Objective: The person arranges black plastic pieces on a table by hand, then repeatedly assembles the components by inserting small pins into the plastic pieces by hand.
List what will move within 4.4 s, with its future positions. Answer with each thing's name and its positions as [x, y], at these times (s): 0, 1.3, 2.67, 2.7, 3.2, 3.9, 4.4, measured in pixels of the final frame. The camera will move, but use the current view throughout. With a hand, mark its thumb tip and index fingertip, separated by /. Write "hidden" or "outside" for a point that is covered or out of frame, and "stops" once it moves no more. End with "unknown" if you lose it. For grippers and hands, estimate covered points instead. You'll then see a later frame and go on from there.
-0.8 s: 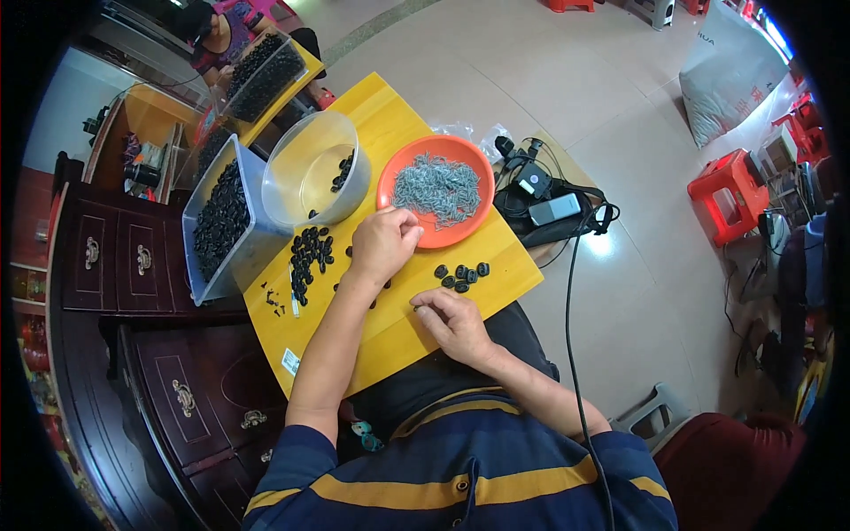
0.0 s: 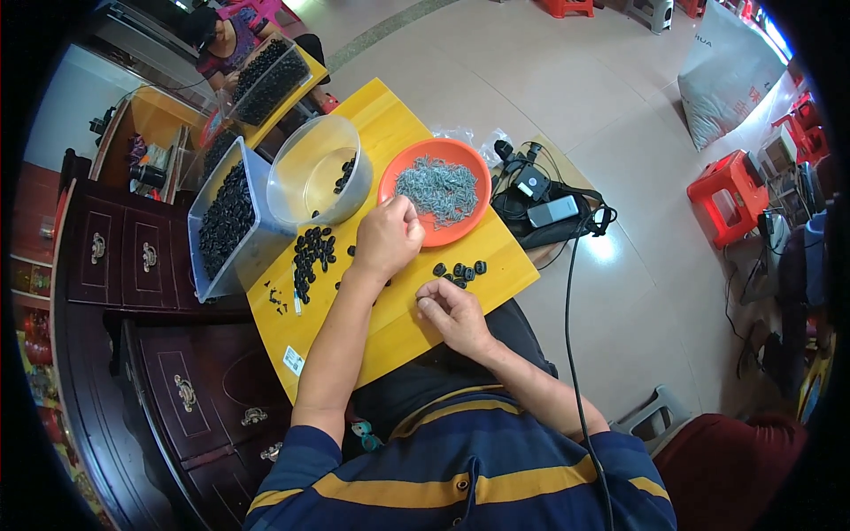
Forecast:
black oval plastic piece: [373, 303] hidden hidden hidden [372, 298] [388, 307] [402, 310]
left hand: [412, 223]/[409, 220] [411, 300]/[408, 291] [410, 302]/[408, 288] [409, 303]/[407, 287] [378, 302]/[370, 288] [390, 304]/[389, 296] [401, 305]/[402, 293]

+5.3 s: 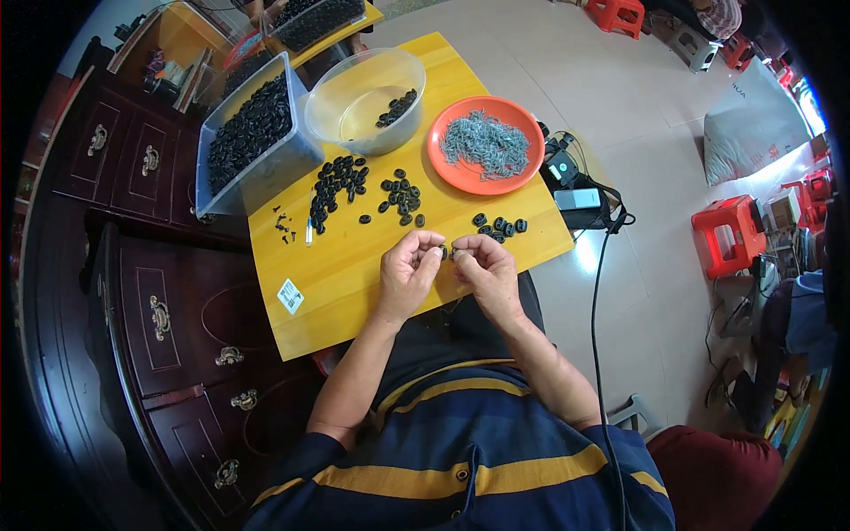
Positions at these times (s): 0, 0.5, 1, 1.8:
left hand: [437, 249]/[441, 241] [441, 250]/[448, 246] [458, 268]/[456, 229] [450, 263]/[452, 243]

